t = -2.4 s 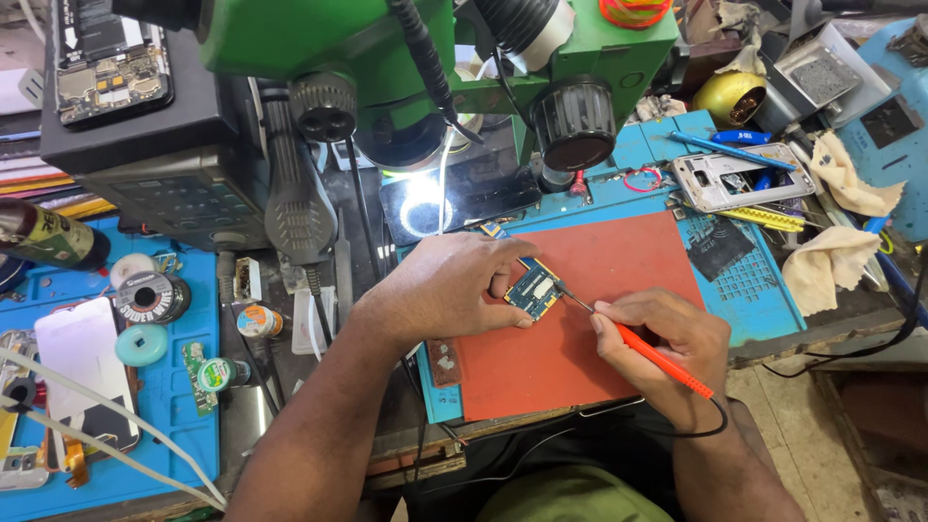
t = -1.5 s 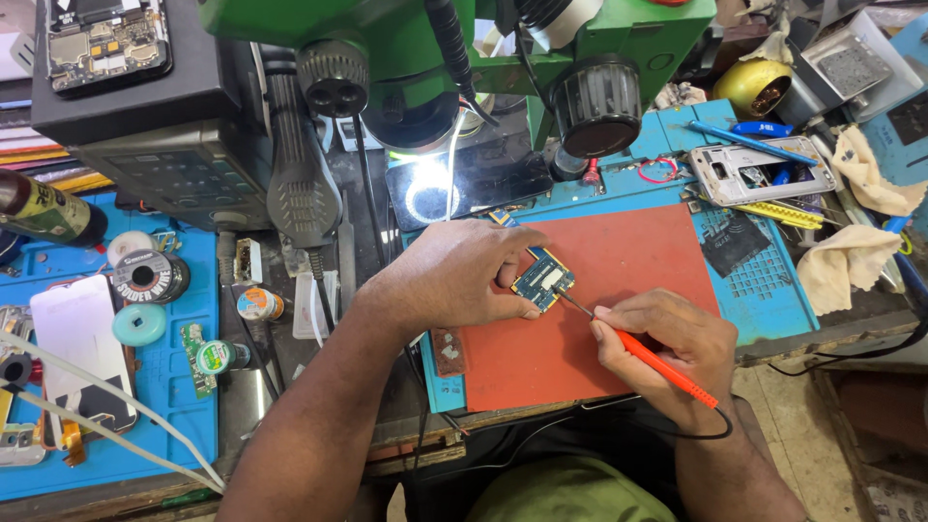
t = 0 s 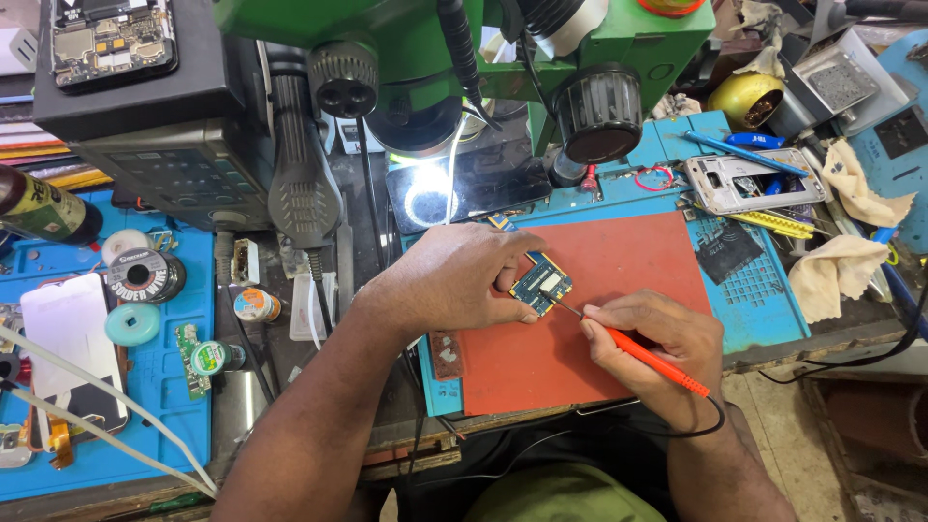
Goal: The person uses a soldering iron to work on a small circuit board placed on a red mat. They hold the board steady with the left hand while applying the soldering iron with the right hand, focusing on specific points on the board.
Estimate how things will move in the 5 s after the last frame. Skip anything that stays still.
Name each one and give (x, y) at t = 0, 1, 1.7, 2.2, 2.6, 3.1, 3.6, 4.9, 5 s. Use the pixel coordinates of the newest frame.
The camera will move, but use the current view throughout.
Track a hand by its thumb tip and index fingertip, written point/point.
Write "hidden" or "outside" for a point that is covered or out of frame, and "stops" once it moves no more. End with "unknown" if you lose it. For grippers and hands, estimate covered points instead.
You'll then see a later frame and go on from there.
small blue circuit board: (539, 284) (539, 285) (538, 286) (527, 283) (514, 283) (517, 291) (521, 286) (535, 286) (535, 287)
orange-handled soldering iron: (639, 352) (645, 344) (651, 338) (665, 334) (619, 325) (632, 287) (559, 209) (590, 254) (592, 250)
left hand: (529, 326)/(546, 254) (525, 325)/(544, 253) (525, 326)/(544, 250) (512, 323)/(527, 249) (501, 323)/(516, 252) (522, 328)/(500, 267) (528, 328)/(491, 259) (537, 332)/(502, 257) (538, 331)/(503, 257)
right hand: (589, 326)/(592, 310) (597, 316)/(599, 304) (607, 310)/(609, 301) (631, 296)/(613, 293) (588, 296)/(570, 298) (593, 299)/(588, 268) (542, 228)/(548, 229) (561, 269)/(571, 268) (560, 264)/(573, 266)

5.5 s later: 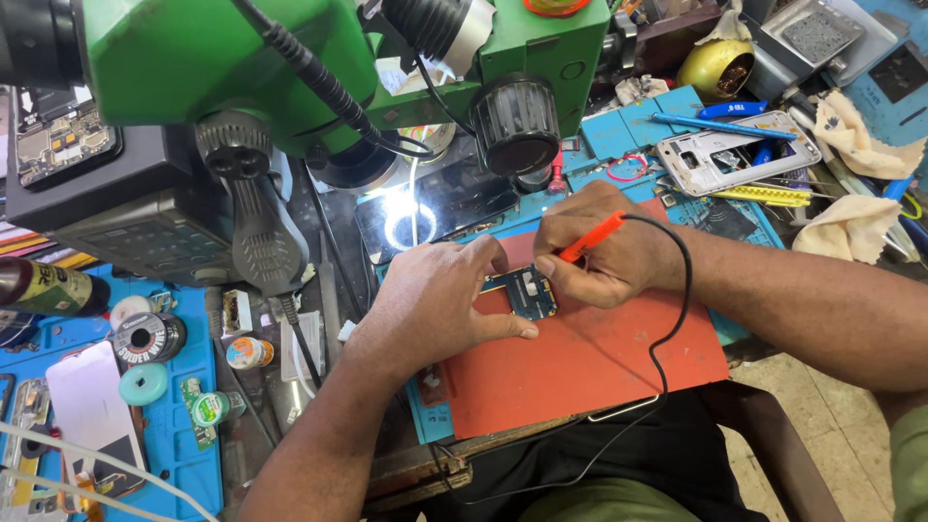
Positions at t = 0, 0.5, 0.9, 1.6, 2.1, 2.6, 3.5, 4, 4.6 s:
orange-handled soldering iron: (580, 248) (563, 258) (533, 263) (493, 250) (489, 260) (539, 244) (545, 254) (544, 257) (569, 241)
left hand: (535, 339)/(492, 266) (536, 341)/(488, 269) (531, 307)/(522, 241) (501, 262)/(486, 241) (495, 271)/(480, 249) (519, 317)/(496, 269) (528, 331)/(496, 274) (526, 334)/(482, 298) (539, 329)/(493, 293)
right hand: (549, 264)/(565, 266) (531, 284)/(544, 273) (515, 299)/(509, 267) (546, 295)/(508, 237) (539, 305)/(528, 263) (526, 281)/(527, 269) (522, 288)/(538, 276) (524, 289)/(538, 276) (542, 280)/(564, 268)

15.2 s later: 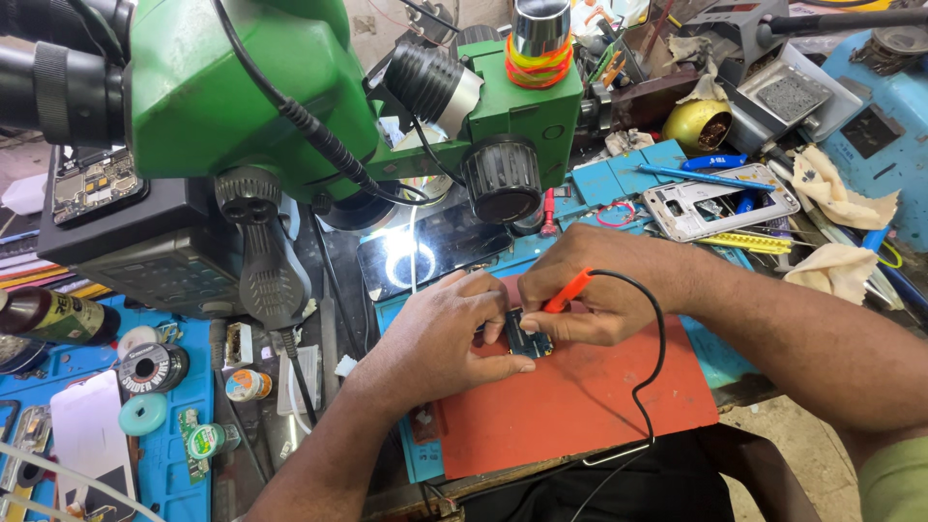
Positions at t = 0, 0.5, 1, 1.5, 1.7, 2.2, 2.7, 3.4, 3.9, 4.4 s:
right hand: (531, 327)/(565, 315) (532, 317)/(553, 304) (532, 325)/(562, 313) (526, 319)/(548, 306) (531, 324)/(558, 312) (534, 330)/(559, 321) (533, 325)/(553, 318) (533, 330)/(550, 324) (539, 341)/(554, 336) (533, 327)/(549, 319)

